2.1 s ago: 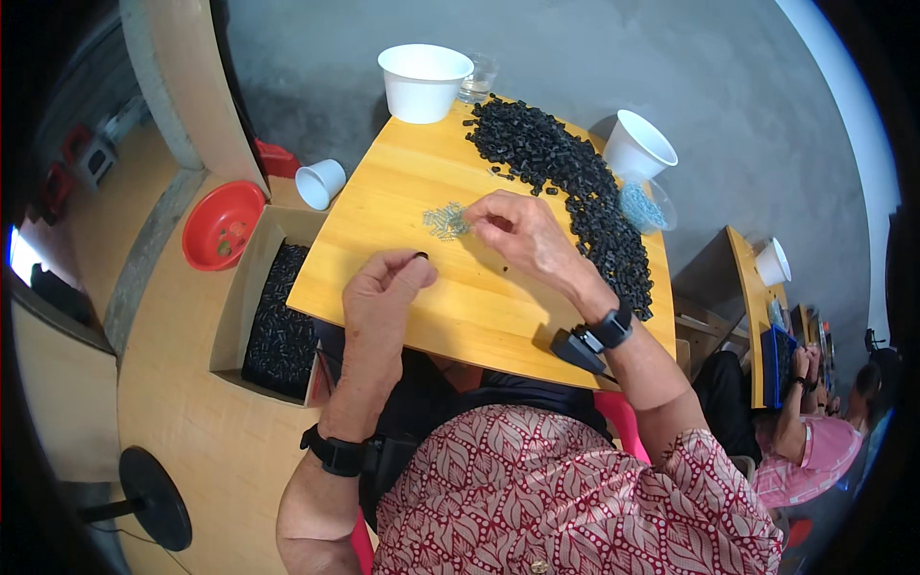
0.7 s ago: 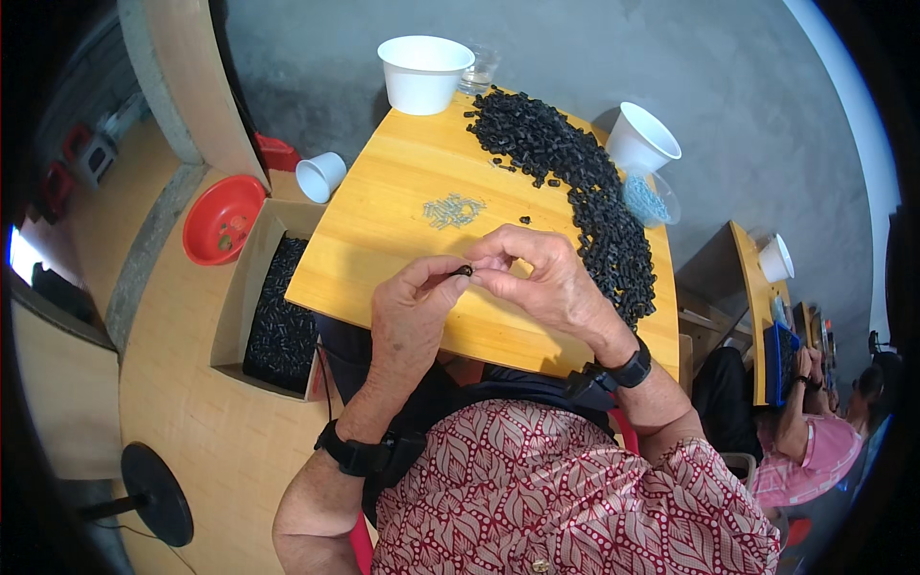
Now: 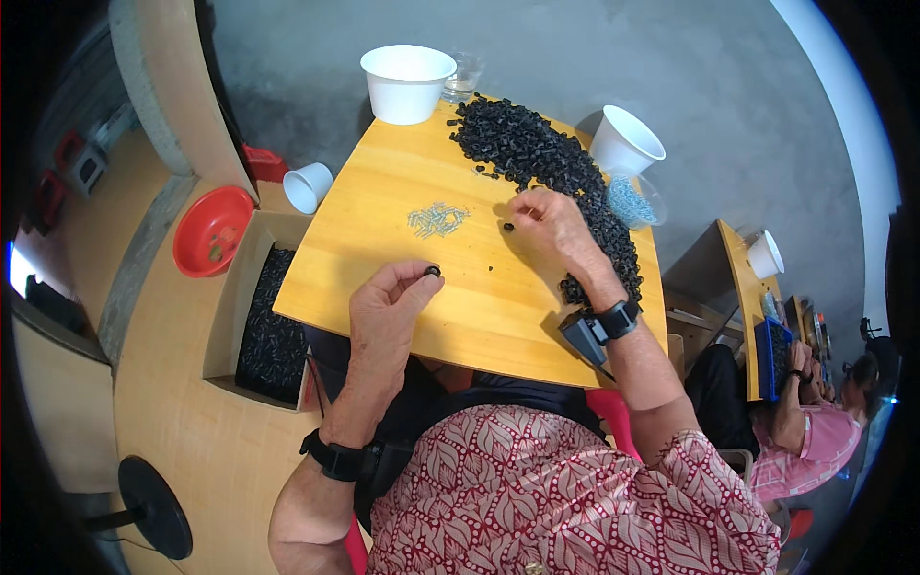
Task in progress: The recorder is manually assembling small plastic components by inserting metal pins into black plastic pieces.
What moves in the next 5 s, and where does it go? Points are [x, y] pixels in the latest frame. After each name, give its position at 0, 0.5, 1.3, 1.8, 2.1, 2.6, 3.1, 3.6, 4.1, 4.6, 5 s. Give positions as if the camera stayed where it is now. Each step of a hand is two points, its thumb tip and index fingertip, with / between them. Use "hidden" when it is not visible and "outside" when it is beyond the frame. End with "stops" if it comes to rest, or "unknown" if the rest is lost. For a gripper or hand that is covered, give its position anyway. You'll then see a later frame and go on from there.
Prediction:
black plastic housing: [433, 272] [444, 273] [456, 280] [464, 284] [467, 286] [469, 293] stops
small black plastic insert: [507, 227] [485, 256] [464, 280] [478, 274] [474, 282] [473, 291] [478, 297] [476, 289] stops
right hand: [518, 215]/[515, 209] [493, 264]/[495, 254] [471, 294]/[472, 276] [493, 285]/[488, 264] [488, 290]/[480, 274] [490, 299]/[482, 289] [492, 306]/[485, 296] [496, 295]/[486, 275] [492, 300]/[490, 290] [487, 302]/[481, 277] [489, 297]/[487, 285]

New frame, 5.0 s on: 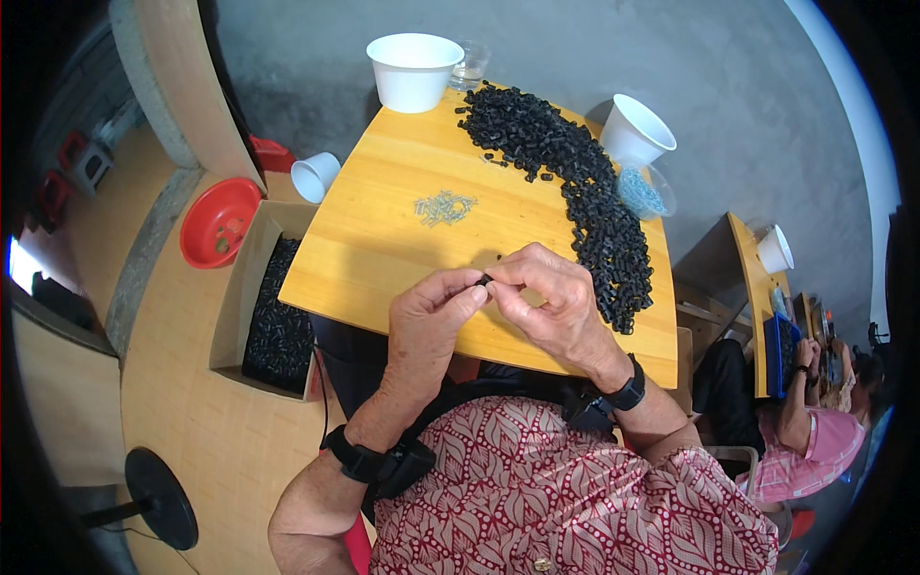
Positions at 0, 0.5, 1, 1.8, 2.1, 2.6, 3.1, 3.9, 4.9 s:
left hand: [479, 292]/[482, 277] [473, 288]/[478, 279] [481, 289]/[484, 281] [486, 301]/[499, 293] [478, 295]/[491, 291] [481, 298]/[491, 291] [480, 298]/[491, 295] stops
right hand: [498, 288]/[497, 275] [491, 298]/[494, 264] [484, 303]/[493, 271] [492, 302]/[501, 280] [490, 298]/[497, 275] [499, 296]/[499, 281] [486, 304]/[494, 279] [492, 308]/[501, 289] [486, 309]/[503, 299]

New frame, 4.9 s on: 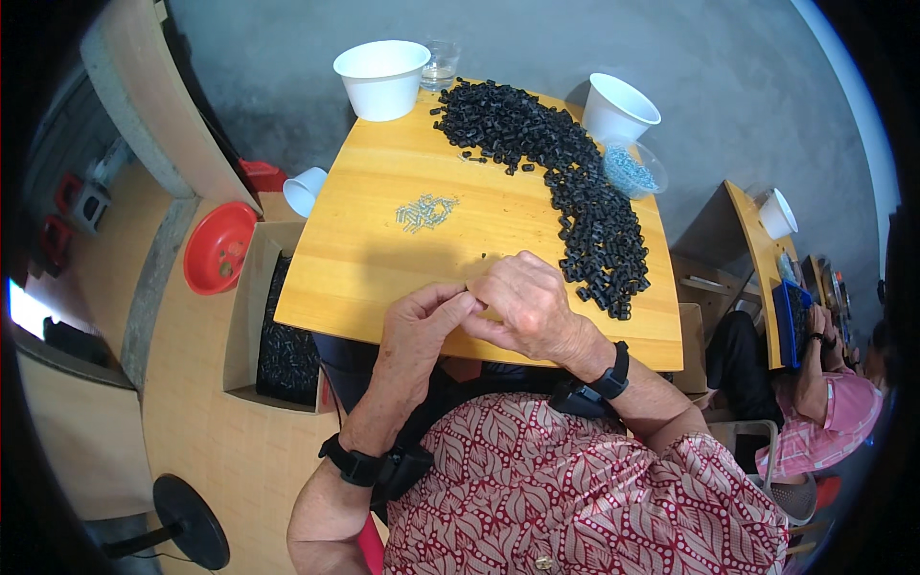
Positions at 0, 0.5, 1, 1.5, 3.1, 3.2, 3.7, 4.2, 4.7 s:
black plastic housing: [470, 292] [469, 290] [470, 304] [470, 303] [493, 305] [489, 302] [481, 300] stops
small black plastic insert: [472, 287] [471, 284] [471, 300] [473, 300] [498, 295] [492, 296] [482, 294] [486, 292] [482, 286]
left hand: [467, 298]/[477, 299] [465, 297]/[473, 298] [469, 311]/[477, 312] [470, 310]/[477, 314] [482, 314]/[487, 291] [483, 316]/[485, 292] [480, 309]/[482, 295] [477, 309]/[475, 294] [473, 302]/[478, 289]
right hand: [472, 308]/[487, 297] [473, 306]/[483, 288] [477, 319]/[490, 307] [475, 322]/[492, 305] [483, 317]/[496, 282] [482, 320]/[492, 284] [483, 321]/[490, 288] [500, 307]/[487, 290] [482, 311]/[480, 280]

